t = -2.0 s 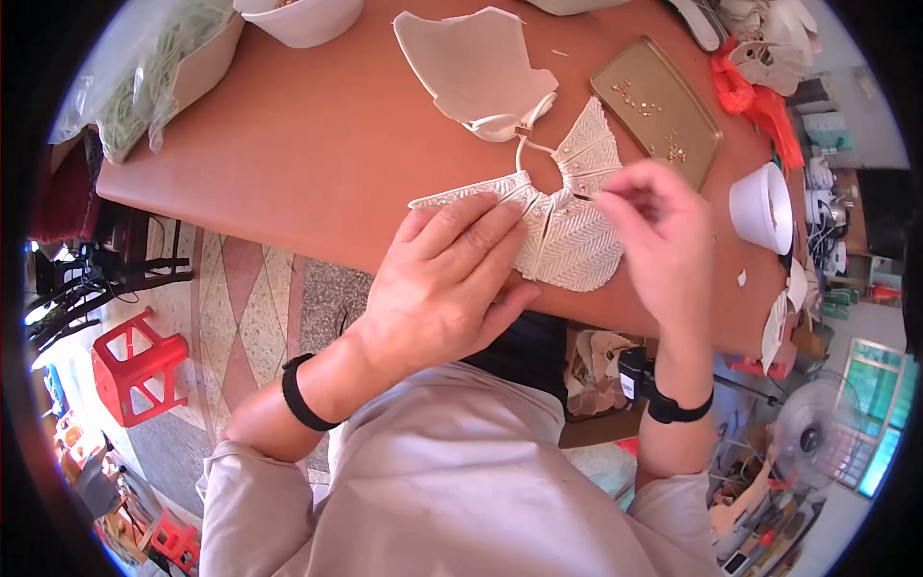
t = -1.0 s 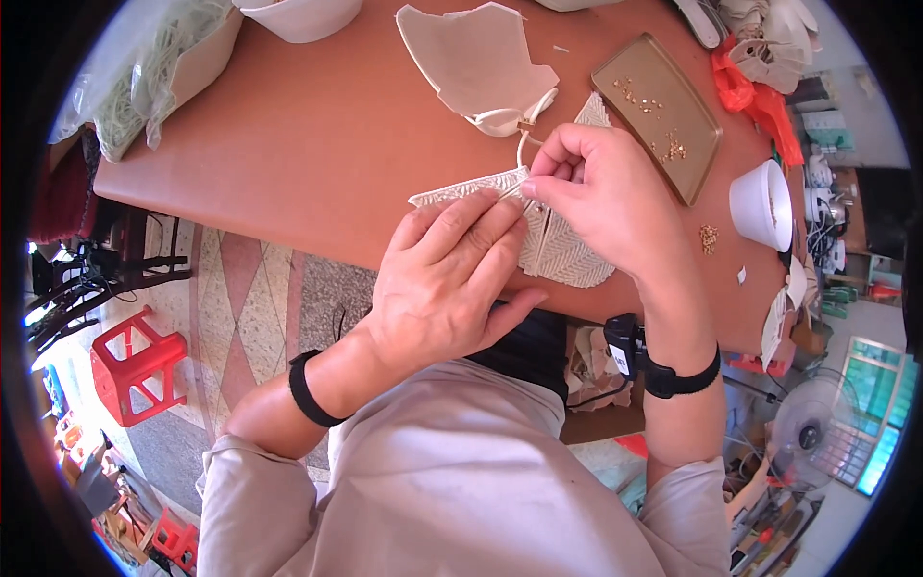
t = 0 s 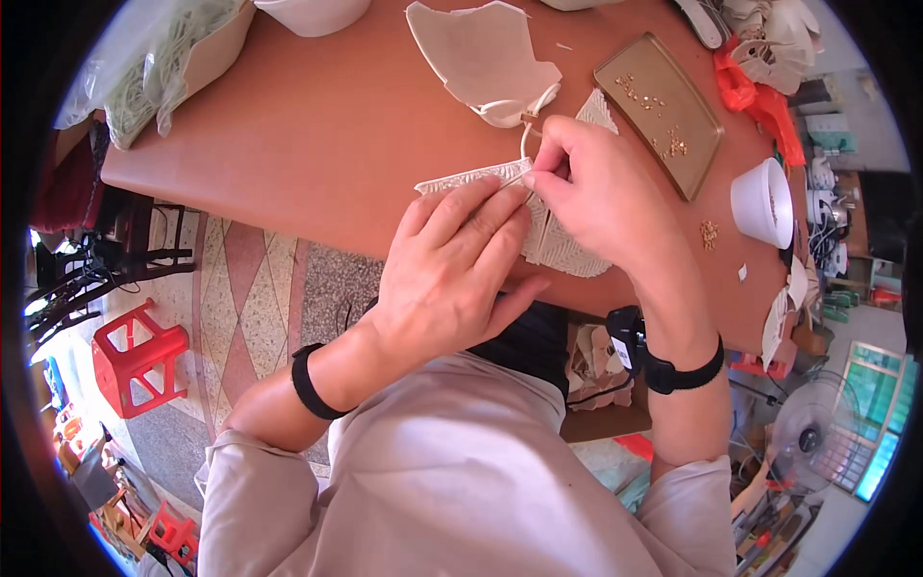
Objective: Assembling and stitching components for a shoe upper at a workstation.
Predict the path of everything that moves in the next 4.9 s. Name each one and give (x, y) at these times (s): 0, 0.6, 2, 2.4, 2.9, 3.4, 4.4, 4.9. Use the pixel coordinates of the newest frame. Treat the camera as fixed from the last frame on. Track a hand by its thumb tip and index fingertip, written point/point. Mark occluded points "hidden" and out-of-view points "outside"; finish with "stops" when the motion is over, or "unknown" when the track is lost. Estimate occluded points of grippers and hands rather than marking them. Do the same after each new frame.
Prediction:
right hand: (541, 170)/(545, 169) (572, 175)/(582, 168) (606, 189)/(609, 184) (546, 184)/(546, 178) (547, 184)/(546, 179) (543, 181)/(547, 175) (533, 181)/(546, 175) (528, 182)/(538, 172)

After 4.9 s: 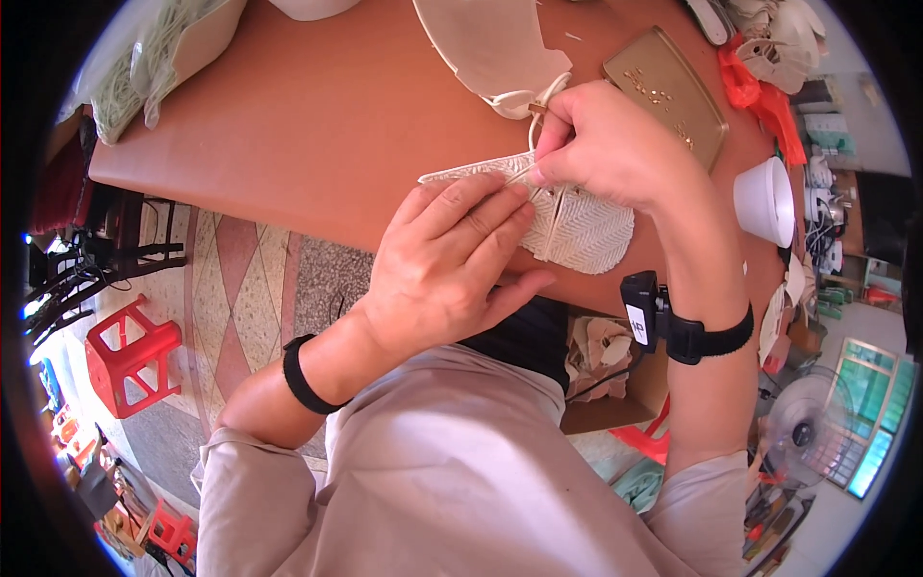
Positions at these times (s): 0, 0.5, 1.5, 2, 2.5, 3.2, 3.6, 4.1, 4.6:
cream woven shoe upper with attached heel piece: (568, 219) (568, 219) (568, 219) (568, 219) (557, 194) (552, 204) (569, 234) (581, 264) (587, 285)
left hand: (529, 267)/(526, 213) (527, 265)/(526, 209) (516, 268)/(518, 183) (498, 239)/(508, 166) (493, 177)/(483, 143) (495, 173)/(493, 158) (542, 228)/(535, 186) (562, 267)/(555, 224) (569, 301)/(574, 253)
right hand: (534, 175)/(545, 164) (538, 175)/(550, 163) (638, 240)/(651, 241) (635, 229)/(644, 234) (633, 218)/(641, 227) (634, 217)/(641, 227) (621, 231)/(634, 214) stops

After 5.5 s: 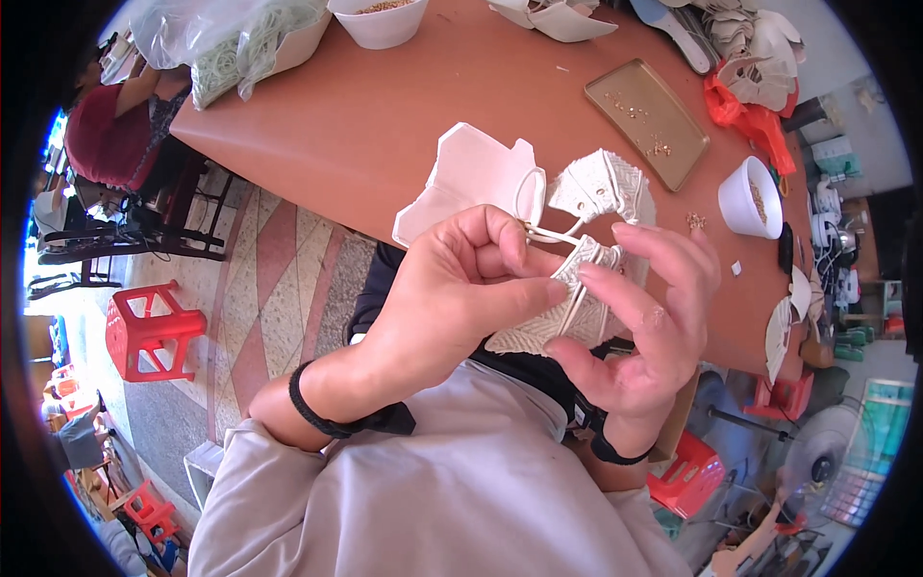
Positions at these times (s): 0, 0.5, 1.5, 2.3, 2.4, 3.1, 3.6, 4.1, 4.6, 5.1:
cream woven shoe upper with attached heel piece: (577, 281) (558, 282) (542, 247) (565, 275) (567, 276) (547, 303) (539, 296) (551, 289) (543, 263) (527, 244)
left hand: (549, 282)/(514, 261) (534, 266)/(506, 252) (527, 242)/(504, 215) (528, 283)/(499, 240) (527, 285)/(499, 242) (521, 296)/(498, 255) (523, 279)/(504, 240) (491, 322)/(535, 252) (505, 278)/(511, 254) (489, 242)/(498, 243)
right hand: (545, 334)/(588, 266) (528, 331)/(568, 282) (529, 281)/(554, 242) (596, 270)/(636, 202) (605, 271)/(645, 205) (558, 300)/(556, 272) (527, 333)/(547, 261) (556, 303)/(559, 254) (644, 264)/(636, 253) (691, 228)/(694, 227)

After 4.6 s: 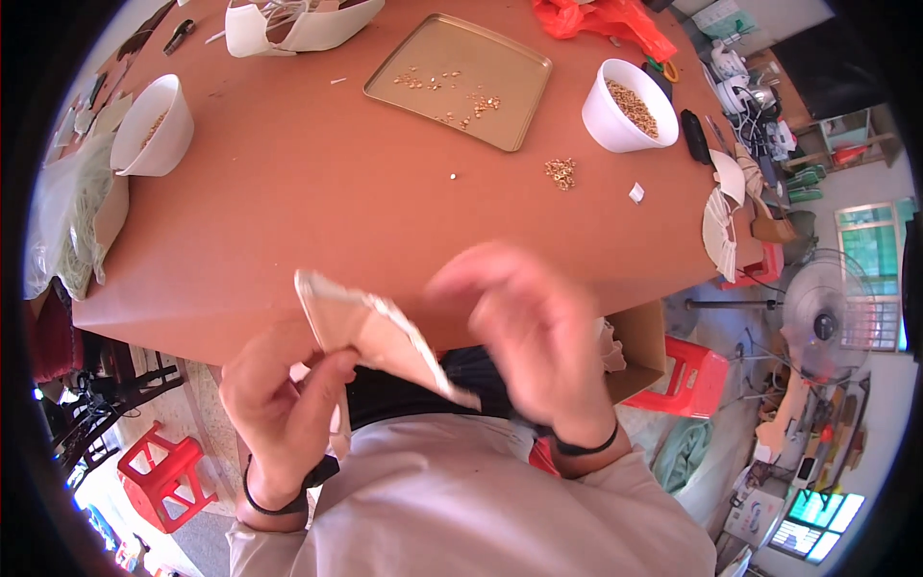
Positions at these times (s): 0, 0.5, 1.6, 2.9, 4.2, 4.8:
cream woven shoe upper with attached heel piece: (372, 332) (371, 295) (357, 288) (369, 293) (392, 289) (322, 442)
small gold stud: hidden hidden hidden (571, 202) (413, 297) (368, 394)
left hand: (347, 359)/(337, 338) (332, 313)/(345, 306) (315, 314)/(325, 298) (324, 317)/(328, 300) (348, 328)/(359, 311) (315, 428)/(312, 418)
right hand: (478, 289)/(470, 273) (565, 173)/(569, 170) (584, 180)/(584, 175) (581, 201)/(576, 195) (406, 300)/(416, 284) (353, 395)/(368, 374)

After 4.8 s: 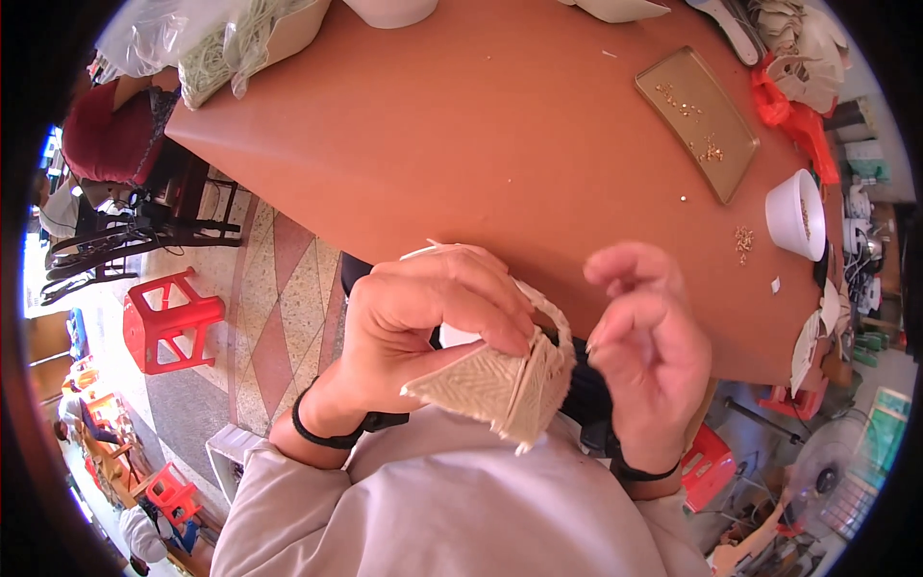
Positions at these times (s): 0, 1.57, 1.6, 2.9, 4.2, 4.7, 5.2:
cream woven shoe upper with attached heel piece: (512, 382) (492, 343) (492, 344) (501, 349) (520, 322) (541, 325) (535, 313)
small gold stud: (591, 351) (557, 315) (557, 314) (556, 319) (556, 330) hidden hidden
left hand: (507, 364)/(517, 352) (513, 312)/(532, 305) (512, 313)/(531, 305) (527, 317)/(542, 307) (530, 327)/(536, 306) (535, 325)/(549, 311) (540, 326)/(550, 293)
right hand: (578, 346)/(595, 332) (554, 317)/(574, 312) (555, 317)/(575, 312) (562, 321)/(580, 317) (550, 324)/(564, 304) (551, 317)/(563, 301) (557, 315)/(566, 302)

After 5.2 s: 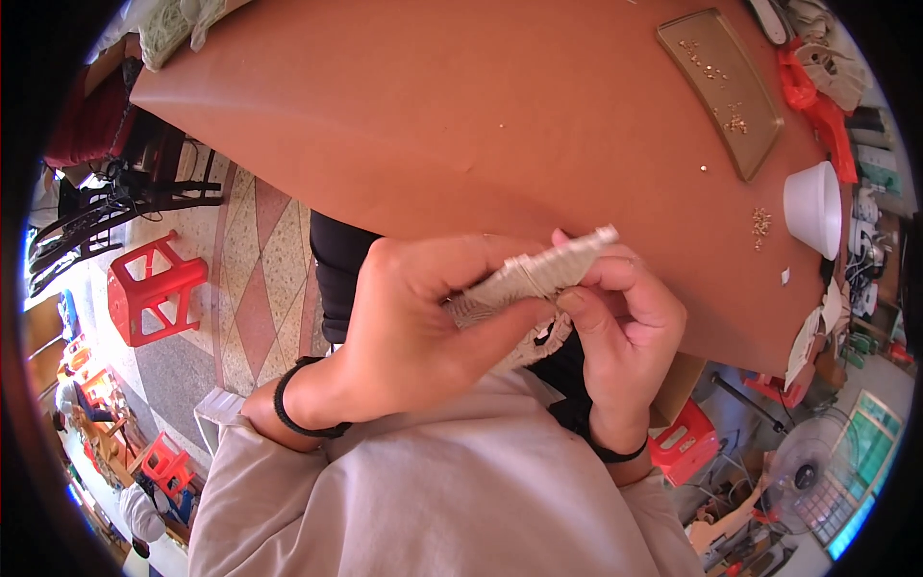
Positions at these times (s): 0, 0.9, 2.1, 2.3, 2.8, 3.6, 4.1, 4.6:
cream woven shoe upper with attached heel piece: (526, 288) (507, 317) (519, 290) (519, 290) (523, 290) (521, 291) (505, 314) (500, 320)
small gold stud: hidden (588, 297) (554, 304) hidden hidden hidden (556, 286) (591, 297)
left hand: (532, 305)/(546, 268) (531, 275)/(540, 253) (530, 297)/(535, 278) (526, 297)/(532, 281) (525, 297)/(538, 279) (524, 293)/(538, 278) (520, 263)/(534, 255) (517, 246)/(540, 241)
right hand: (553, 291)/(565, 277) (583, 297)/(601, 289) (556, 287)/(580, 281) (550, 297)/(566, 285) (544, 302)/(565, 287) (550, 290)/(562, 289) (553, 289)/(571, 269) (591, 294)/(600, 286)

